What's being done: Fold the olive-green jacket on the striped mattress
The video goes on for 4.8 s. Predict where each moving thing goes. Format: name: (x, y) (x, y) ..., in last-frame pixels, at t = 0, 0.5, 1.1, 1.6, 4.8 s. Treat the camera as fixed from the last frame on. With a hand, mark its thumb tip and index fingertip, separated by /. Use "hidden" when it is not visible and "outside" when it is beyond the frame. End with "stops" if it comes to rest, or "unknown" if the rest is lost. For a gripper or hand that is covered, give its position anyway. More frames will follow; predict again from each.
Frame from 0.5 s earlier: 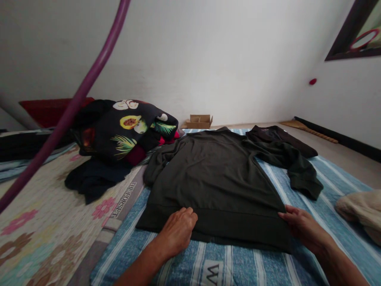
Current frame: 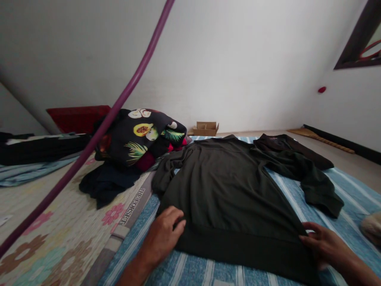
olive-green jacket: (225, 192) (224, 191) (222, 184) (219, 185) hidden
left hand: (182, 220)/(184, 222) (169, 202)/(164, 206) (173, 190)/(167, 189) (243, 197)/(241, 189) unknown
right hand: (299, 233)/(300, 227) (302, 234)/(297, 219) (278, 188)/(280, 194) (262, 158)/(264, 161) unknown

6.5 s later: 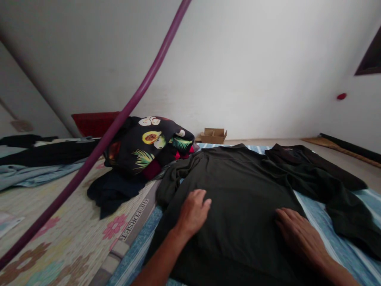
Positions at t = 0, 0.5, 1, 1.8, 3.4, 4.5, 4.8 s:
olive-green jacket: (235, 203) (231, 200) (232, 189) (239, 185) (240, 183) (234, 188) (237, 191)
left hand: (207, 200)/(208, 195) (175, 194)/(173, 202) (185, 201)/(182, 204) (188, 213)/(192, 208) (194, 172)/(196, 170) unknown
right hand: (281, 222)/(277, 213) (248, 216)/(245, 213) (189, 201)/(181, 201) (202, 189)/(205, 185) (191, 195)/(191, 192) (190, 195)/(188, 194) (200, 188)/(198, 186)

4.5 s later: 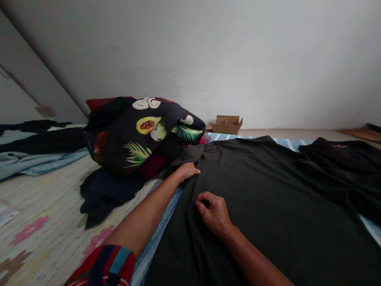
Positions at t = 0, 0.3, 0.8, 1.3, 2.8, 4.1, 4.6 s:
olive-green jacket: (262, 203) (263, 205) (272, 228) (277, 243) (269, 241) (252, 202) (254, 197)
right hand: (198, 205)/(195, 204) (211, 195)/(208, 190) (212, 244)/(211, 233) outside outside/(224, 271) (302, 208)/(312, 195) (303, 208)/(313, 197)

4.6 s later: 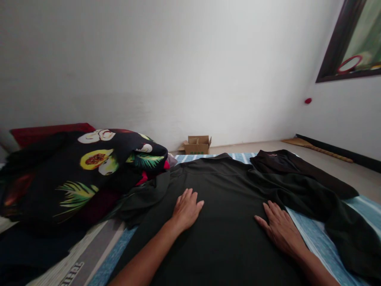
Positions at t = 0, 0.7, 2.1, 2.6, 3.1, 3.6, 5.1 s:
olive-green jacket: (217, 218) (215, 211) (217, 207) (218, 205) (215, 207) (215, 208) (214, 222)
left hand: (202, 202)/(198, 195) (215, 168)/(208, 165) (228, 167)/(224, 163) (237, 165)/(236, 160) (244, 165)/(241, 163) (247, 167)/(245, 165) (267, 189)/(254, 179)

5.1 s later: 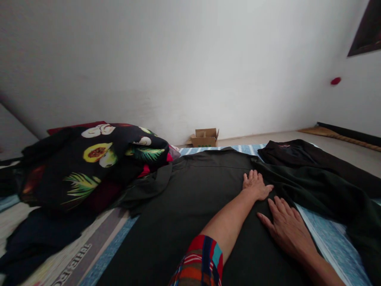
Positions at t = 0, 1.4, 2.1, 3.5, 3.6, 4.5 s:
olive-green jacket: (214, 214) (220, 227) (218, 232) (217, 234) (219, 228) (215, 237)
left hand: (273, 183)/(259, 172) (251, 227)/(236, 202) outside/(251, 242) outside/(252, 242) unknown
right hand: (260, 216)/(269, 201) (266, 222)/(265, 208) (274, 225)/(262, 212) (268, 220)/(267, 207) (267, 219)/(267, 207) (264, 216)/(269, 202)

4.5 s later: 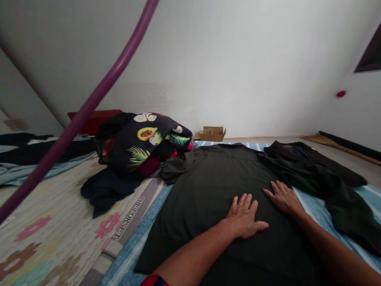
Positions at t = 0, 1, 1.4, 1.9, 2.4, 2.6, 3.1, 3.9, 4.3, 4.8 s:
left hand: (270, 225)/(257, 201) (197, 218)/(189, 202) (198, 218)/(190, 202) (198, 218)/(189, 201) (198, 217)/(189, 200) (198, 216)/(189, 199) (197, 216)/(189, 199) (276, 251)/(261, 219) stops
right hand: (266, 191)/(270, 183) (265, 186)/(274, 180) (264, 185)/(275, 181) (256, 215)/(263, 200) (263, 232)/(269, 211) (263, 241)/(270, 219) (279, 241)/(288, 222) (277, 241)/(284, 222) (290, 241)/(294, 232) (292, 240)/(293, 242)

